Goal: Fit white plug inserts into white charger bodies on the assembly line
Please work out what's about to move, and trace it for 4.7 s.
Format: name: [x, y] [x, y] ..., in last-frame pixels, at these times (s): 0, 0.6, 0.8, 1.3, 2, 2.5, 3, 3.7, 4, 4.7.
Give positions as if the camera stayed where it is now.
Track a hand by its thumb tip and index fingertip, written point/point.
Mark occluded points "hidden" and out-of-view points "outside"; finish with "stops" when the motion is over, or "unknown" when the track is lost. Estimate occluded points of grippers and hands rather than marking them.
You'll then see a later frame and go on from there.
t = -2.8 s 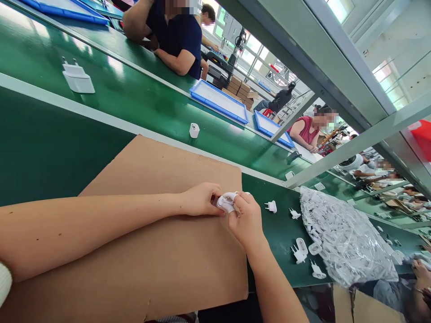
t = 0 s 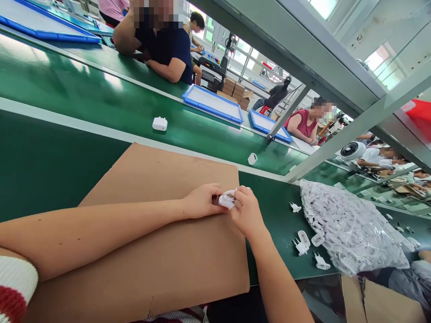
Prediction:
white charger body: [224, 201] [244, 184] [218, 148] [146, 129] stops
white charger body: [253, 159] [253, 159] [253, 159] [253, 159] [243, 210] [230, 211] [228, 210] [239, 216] [246, 216] hidden
white plug insert: [229, 196] [238, 176] [218, 143] [179, 130] stops
white plug insert: [295, 207] [295, 207] [289, 203] [271, 191] [256, 199] [235, 202] [233, 203] [236, 208] [242, 207] hidden
left hand: [231, 211]/[221, 208] [229, 184]/[224, 177] [213, 151]/[209, 147] [235, 153]/[225, 142] [235, 214]/[236, 199] [232, 214]/[226, 211] [233, 214]/[224, 213] [234, 216]/[230, 211] [235, 217]/[233, 204] unknown
right hand: [236, 207]/[231, 207] [267, 188]/[276, 180] [286, 200]/[293, 196] [272, 189]/[269, 185] [249, 199]/[248, 193] [239, 209]/[233, 208] [240, 211]/[237, 212] [233, 211]/[229, 198] [271, 226]/[282, 212] [254, 193]/[255, 190]

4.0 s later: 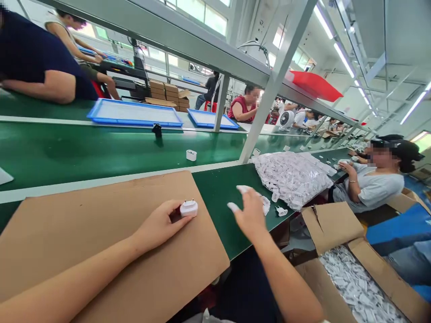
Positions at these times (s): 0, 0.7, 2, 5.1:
white charger body: [189, 210] hidden [71, 168] [71, 168]
white charger body: [191, 155] [191, 155] [182, 205] [37, 165]
white charger body: hidden hidden [222, 155] [189, 189]
white plug insert: [189, 205] hidden [65, 159] [65, 159]
white plug insert: hidden [217, 187] [204, 200] [26, 156]
white plug insert: hidden [258, 196] [258, 196] [219, 179]
right hand: [231, 206]/[236, 190] [209, 186]/[211, 183] [190, 200]/[185, 196] [210, 181]/[214, 174]

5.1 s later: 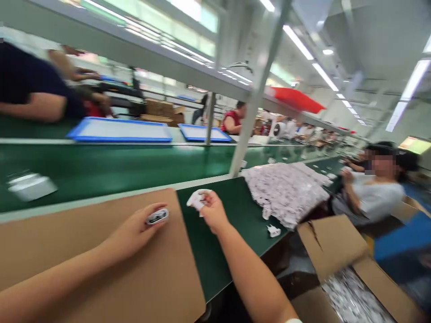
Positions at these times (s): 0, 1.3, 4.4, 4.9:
white charger body: [158, 216] [70, 265] hidden hidden
white plug insert: [197, 200] [58, 263] hidden hidden
clear bag of white plug inserts: [284, 191] [284, 191] [275, 183] [274, 181]
left hand: [164, 219]/[163, 208] [153, 243]/[150, 242] unknown
right hand: [189, 202]/[196, 194] [164, 228]/[151, 234] [292, 185]/[294, 189] [293, 194]/[294, 191]

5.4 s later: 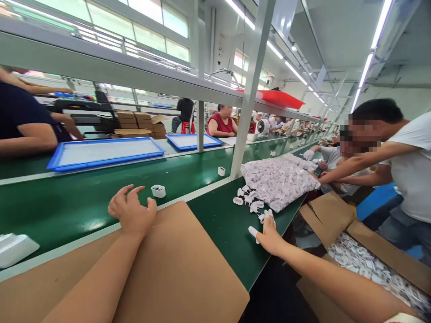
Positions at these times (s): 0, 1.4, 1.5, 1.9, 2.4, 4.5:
white charger body: [158, 191] [166, 204] [170, 224] [174, 241] [169, 245] [99, 218]
white charger body: [222, 170] [222, 170] [222, 170] [222, 170] [222, 170] [183, 228]
white plug insert: hidden [202, 211] [202, 214] [195, 219] [177, 233] hidden
left hand: [150, 196]/[144, 188] [175, 203]/[169, 201] [182, 222]/[176, 220] [187, 243]/[180, 240] [187, 243]/[179, 247] [184, 229]/[183, 220]
right hand: [250, 228]/[260, 215] [199, 214]/[198, 206] [197, 217]/[198, 207] [193, 223]/[188, 219] [190, 236]/[177, 242] [206, 208]/[202, 206]

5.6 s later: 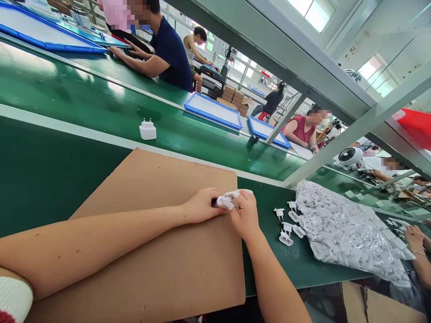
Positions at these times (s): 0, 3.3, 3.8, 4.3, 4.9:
white charger body: [221, 203] hidden hidden hidden [53, 111]
white charger body: hidden [314, 184] [314, 184] [293, 198] [249, 225]
white plug insert: [228, 199] hidden hidden hidden [47, 101]
white plug insert: hidden [248, 193] [235, 203] [240, 202] [249, 198]
right hand: [235, 205]/[227, 202] [245, 203]/[245, 195] [236, 208]/[235, 200] [242, 204]/[238, 197] [249, 198]/[248, 192]

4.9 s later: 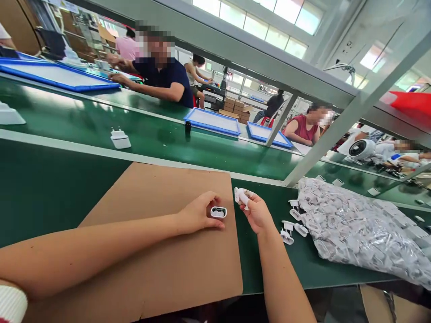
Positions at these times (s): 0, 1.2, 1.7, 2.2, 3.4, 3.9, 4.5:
white charger body: [218, 213] [202, 206] [203, 208] [201, 209] [210, 156] [201, 149] [192, 150]
white plug insert: [240, 196] [211, 205] [214, 203] [208, 207] [210, 153] [200, 146] [191, 144]
left hand: [225, 225]/[222, 206] [220, 220]/[216, 217] [217, 221]/[217, 217] [218, 220]/[212, 219] [213, 160]/[207, 156] [206, 147]/[192, 137] [268, 174]/[260, 164]
right hand: [240, 196]/[241, 191] [221, 209]/[215, 201] [221, 205]/[223, 199] [223, 211]/[213, 203] [266, 204]/[271, 200] [251, 203]/[252, 193] [251, 202]/[251, 196]

